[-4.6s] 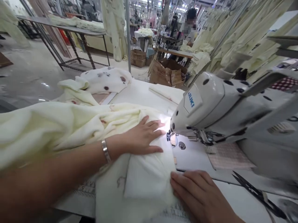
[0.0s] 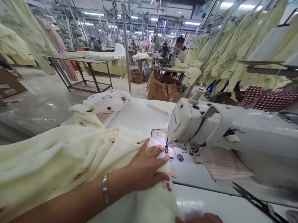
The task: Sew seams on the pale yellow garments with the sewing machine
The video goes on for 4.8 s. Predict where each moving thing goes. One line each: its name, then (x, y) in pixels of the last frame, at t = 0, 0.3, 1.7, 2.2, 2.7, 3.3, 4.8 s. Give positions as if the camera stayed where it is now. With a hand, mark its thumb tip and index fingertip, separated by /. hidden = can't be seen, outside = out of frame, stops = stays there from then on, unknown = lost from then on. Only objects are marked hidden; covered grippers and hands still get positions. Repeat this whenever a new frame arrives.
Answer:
pale yellow printed garment: (95, 160) (94, 156) (91, 153) (91, 144) (74, 169) (25, 195) (75, 177)
left hand: (171, 180)/(171, 158) (170, 169)/(163, 162) (166, 184)/(168, 178) (165, 146)/(162, 141) (166, 194)/(163, 182) outside (156, 152)/(159, 152)

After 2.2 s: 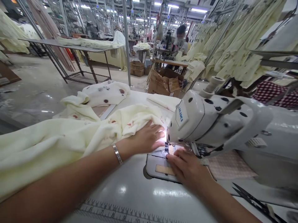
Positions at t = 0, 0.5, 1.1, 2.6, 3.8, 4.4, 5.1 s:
pale yellow printed garment: (84, 139) (63, 167) outside (65, 175) (79, 160) (84, 160) (85, 148)
left hand: (165, 142)/(162, 137) (165, 194)/(162, 181) outside (156, 149)/(158, 148) (169, 174)/(169, 157) (163, 172)/(166, 172) (161, 145)/(160, 147)
right hand: (173, 159)/(167, 156) outside outside outside (184, 153)/(179, 152) (176, 170)/(174, 173) (170, 172)/(175, 170)

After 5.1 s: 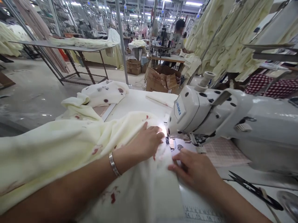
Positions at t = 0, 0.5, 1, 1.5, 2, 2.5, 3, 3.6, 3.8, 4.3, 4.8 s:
pale yellow printed garment: (91, 146) (84, 134) (84, 144) (85, 146) (83, 145) (84, 142) (84, 142) (86, 139) (85, 140) (87, 139) (74, 157)
left hand: (161, 140)/(161, 142) (161, 124)/(163, 121) (167, 164)/(162, 170) (174, 176)/(169, 171) (167, 170)/(167, 167) (166, 152)/(166, 142) (167, 155)/(163, 159) (167, 143)/(163, 145) (160, 139)/(162, 138) (145, 151)/(142, 135) (162, 150)/(162, 151)
right hand: (171, 163)/(176, 162) (180, 151)/(176, 147) (173, 167)/(171, 163) (178, 174)/(175, 176) (178, 178)/(173, 177) (169, 158)/(172, 160) (186, 143)/(179, 149) (178, 146)/(176, 143) (181, 146)/(178, 143) (181, 153)/(174, 147) (171, 177)/(164, 172)

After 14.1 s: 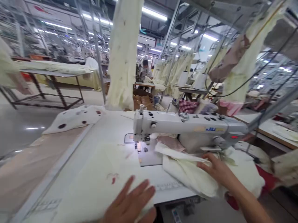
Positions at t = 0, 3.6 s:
pale yellow garment body panel: (102, 183) (96, 188)
small pale yellow fabric piece: (200, 170) (177, 166)
right hand: (199, 161)/(201, 159) (153, 189)/(148, 186)

